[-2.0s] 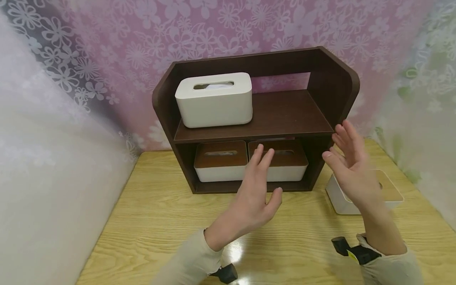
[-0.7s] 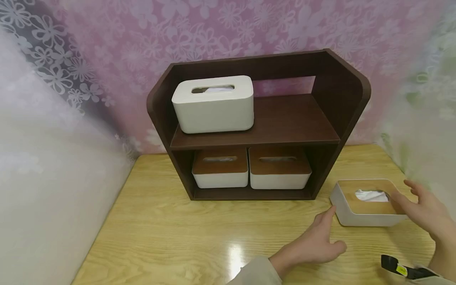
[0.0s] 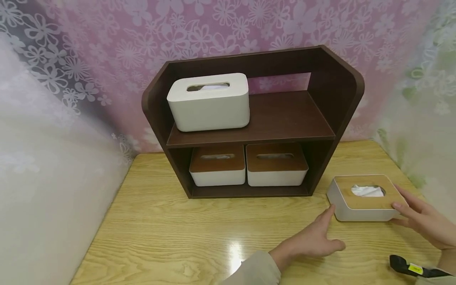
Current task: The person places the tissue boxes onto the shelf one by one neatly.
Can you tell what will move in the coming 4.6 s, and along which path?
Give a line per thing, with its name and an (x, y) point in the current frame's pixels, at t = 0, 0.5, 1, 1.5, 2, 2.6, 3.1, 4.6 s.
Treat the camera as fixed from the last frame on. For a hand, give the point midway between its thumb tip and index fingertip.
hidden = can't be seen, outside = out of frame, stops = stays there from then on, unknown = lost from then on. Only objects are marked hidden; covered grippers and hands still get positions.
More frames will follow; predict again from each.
white tissue box with light bamboo lid: (366, 198) (366, 198) (368, 198) (375, 198) (389, 194) (389, 189) (370, 183) (309, 165)
left hand: (342, 221) (341, 219) (348, 216) (355, 218) (362, 223) (354, 224) (338, 220) (285, 193)
right hand: (396, 193) (397, 194) (397, 196) (405, 195) (422, 192) (421, 191) (401, 184) (346, 170)

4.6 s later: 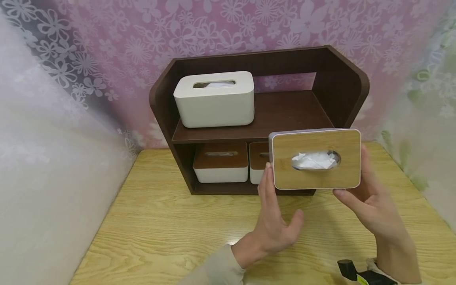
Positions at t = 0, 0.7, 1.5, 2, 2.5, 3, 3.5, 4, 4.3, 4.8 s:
white tissue box with light bamboo lid: (315, 160) (308, 142) (306, 128) (304, 121) (301, 115) (297, 109) (296, 106) stops
left hand: (289, 190) (282, 179) (279, 163) (277, 151) (275, 145) (272, 137) (271, 130) (270, 127) stops
right hand: (350, 168) (342, 154) (343, 157) (339, 149) (331, 143) (325, 135) (327, 124) (326, 119) (326, 117) (326, 116)

